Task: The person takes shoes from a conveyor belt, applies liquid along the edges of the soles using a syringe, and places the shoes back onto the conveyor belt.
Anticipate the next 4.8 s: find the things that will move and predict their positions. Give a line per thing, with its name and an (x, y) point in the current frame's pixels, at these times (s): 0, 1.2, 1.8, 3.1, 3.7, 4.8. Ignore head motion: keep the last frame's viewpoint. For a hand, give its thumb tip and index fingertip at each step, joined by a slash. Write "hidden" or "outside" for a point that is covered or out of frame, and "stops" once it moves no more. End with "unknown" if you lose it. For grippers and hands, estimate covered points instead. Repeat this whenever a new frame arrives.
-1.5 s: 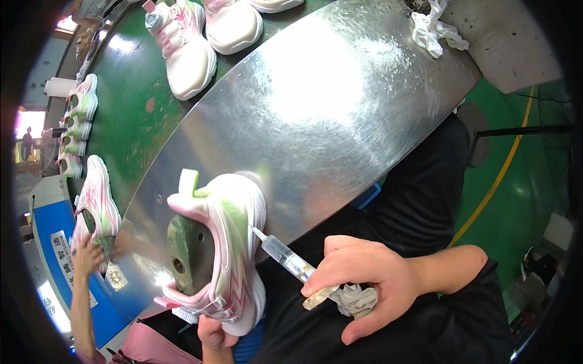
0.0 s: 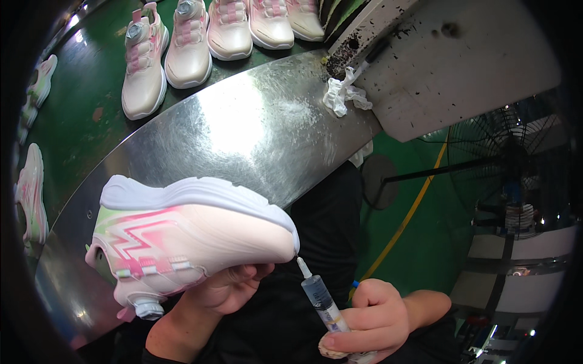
syringe with rag-wrapped plunger: (322, 305) (297, 235) (263, 181) (316, 140) (327, 143) (226, 235)
pink and white sneaker: (191, 241) hidden hidden (130, 221) (128, 220) (136, 236)
left hand: (250, 272)/(244, 209) (149, 260)/(184, 248) (168, 148)/(187, 141) (68, 188)/(90, 178) (64, 193)/(86, 178) (66, 206)/(84, 183)
right hand: outside/(332, 345) (289, 321)/(294, 288) (239, 257)/(246, 219) (312, 201)/(318, 144) (334, 190)/(334, 145) (336, 239)/(252, 235)

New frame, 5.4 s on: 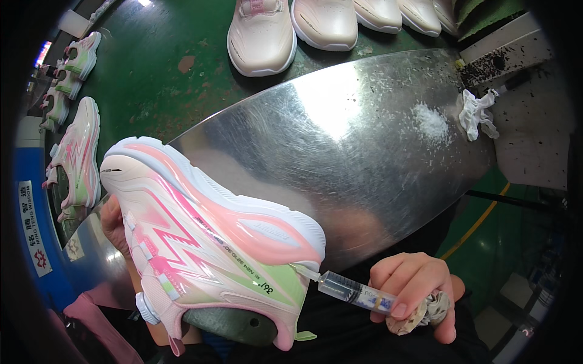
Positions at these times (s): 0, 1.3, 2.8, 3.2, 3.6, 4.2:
syringe with rag-wrapped plunger: (357, 294) (446, 145) (444, 147) (433, 146) (437, 149) (447, 152)
pink and white sneaker: (211, 241) (216, 260) (233, 25) stops
pink and white sneaker: (79, 157) (79, 157) (98, 136) (102, 146) (143, 216) (200, 163)
left hand: (114, 205)/(138, 176) (186, 325)/(194, 294) (98, 171)/(79, 154) (94, 175)/(68, 160) (200, 256)/(132, 225) (146, 117)/(148, 122)
right hand: (452, 341)/(391, 318) (419, 212)/(439, 165) (412, 207)/(435, 166) (406, 201)/(427, 158) (439, 177)/(440, 138) (447, 168)/(445, 137)

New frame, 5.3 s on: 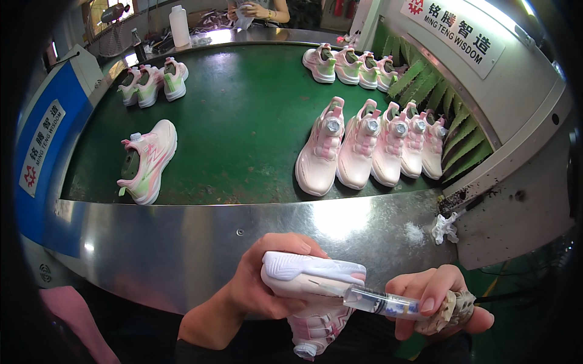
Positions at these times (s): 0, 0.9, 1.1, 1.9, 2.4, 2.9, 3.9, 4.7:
syringe with rag-wrapped plunger: (383, 304) (381, 287) (382, 284) (369, 301) (368, 311) (365, 303) (347, 305) (392, 355)
pink and white sneaker: (314, 296) (318, 276) (334, 263) (341, 249) (307, 262) (272, 266) (274, 293) (327, 300)
left hand: (308, 306)/(303, 248) (287, 292)/(283, 229) (273, 277)/(268, 214) (244, 216)/(270, 192) (222, 217)/(237, 193) (205, 226)/(206, 207) (229, 347)/(230, 318) (328, 344)/(337, 316)
right hand: (493, 316)/(425, 309) (478, 311)/(415, 297) (465, 312)/(410, 294) (424, 337)/(384, 312) (423, 343)/(386, 321) (406, 342)/(379, 315) (365, 359)/(355, 318) outside

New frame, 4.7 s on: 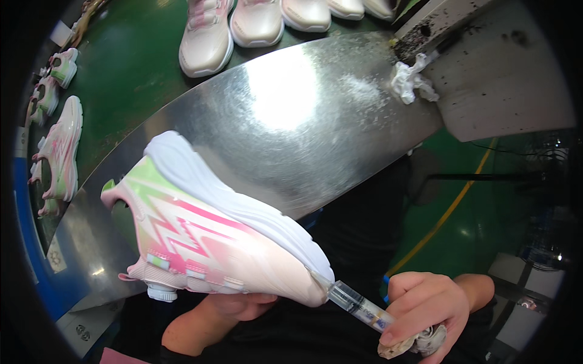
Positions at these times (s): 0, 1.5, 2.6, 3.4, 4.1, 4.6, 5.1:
syringe with rag-wrapped plunger: (363, 309) (360, 280) (338, 111) (355, 109) (385, 130) (390, 149) (225, 312)
pink and white sneaker: (219, 232) (226, 182) (173, 37) (187, 37) stops
pink and white sneaker: (61, 150) (61, 150) (61, 150) (77, 134) (142, 195) (135, 207) (116, 251)
left hand: (270, 288)/(280, 237) (285, 234)/(306, 199) (159, 73)/(166, 73) (80, 152)/(67, 140) (89, 174)/(93, 161) (67, 173)/(89, 119) (121, 255)/(94, 153)
right hand: outside/(384, 343) (349, 322)/(355, 315) (320, 171)/(335, 130) (334, 165)/(355, 124) (374, 171)/(382, 125) (408, 234)/(394, 157) unknown

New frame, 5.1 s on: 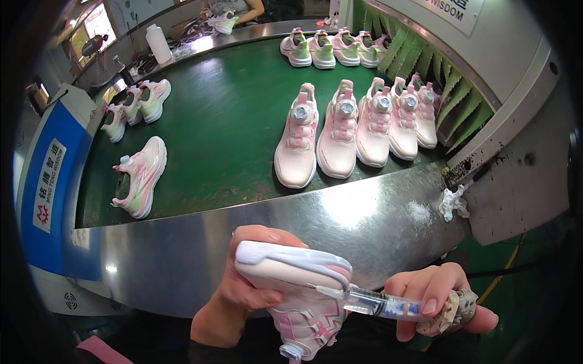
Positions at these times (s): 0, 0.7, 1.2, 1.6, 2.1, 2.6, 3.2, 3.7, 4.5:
syringe with rag-wrapped plunger: (383, 305) (359, 314) (369, 293) (364, 284) (365, 308) (366, 314) (351, 303) (343, 308) (362, 339)
pink and white sneaker: (296, 291) (283, 301) (310, 271) (317, 256) (297, 261) (293, 266) (256, 280) (237, 297) (296, 295)
left hand: (279, 295)/(272, 230) (291, 315)/(278, 252) (268, 289)/(262, 226) (245, 246)/(269, 205) (221, 215)/(254, 195) (243, 200)/(273, 189) (208, 288)/(203, 268) (194, 323)/(185, 299) (294, 357)/(306, 322)
right hand: (496, 317)/(427, 312) (478, 342)/(399, 329) (458, 332)/(398, 307) (428, 329)/(381, 299) (421, 347)/(382, 321) (415, 351)/(384, 325) (379, 351)/(362, 318) (364, 358)/(353, 324) outside/(377, 355)

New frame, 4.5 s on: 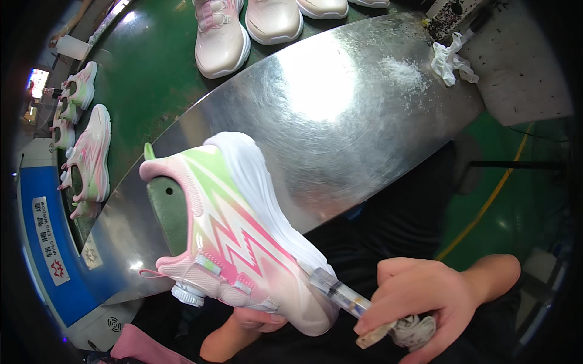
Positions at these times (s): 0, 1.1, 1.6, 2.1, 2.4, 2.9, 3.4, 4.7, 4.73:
syringe with rag-wrapped plunger: (342, 296) (432, 292) (412, 284) (401, 256) (343, 110) (377, 118) (361, 113) (391, 109) (395, 109)
pink and white sneaker: (239, 232) (306, 214) (289, 199) (250, 245) (169, 150) (136, 93) (186, 26) stops
pink and white sneaker: (90, 157) (90, 157) (90, 157) (90, 157) (90, 157) (90, 157) (90, 157) (158, 192) (164, 190)
left hand: (272, 313)/(284, 258) (351, 249)/(348, 171) (340, 233)/(364, 196) (244, 257)/(282, 227) (213, 251)/(261, 217) (133, 133)/(140, 121) (152, 100)/(159, 104) (167, 259)/(123, 232) (162, 261)/(121, 230)
right hand: outside/(364, 332) outside/(432, 339) (391, 322)/(397, 318) (402, 315)/(413, 289) (324, 181)/(344, 141) (360, 187)/(373, 146) (355, 169)/(369, 128) (379, 175)/(392, 128) (383, 174)/(395, 128)

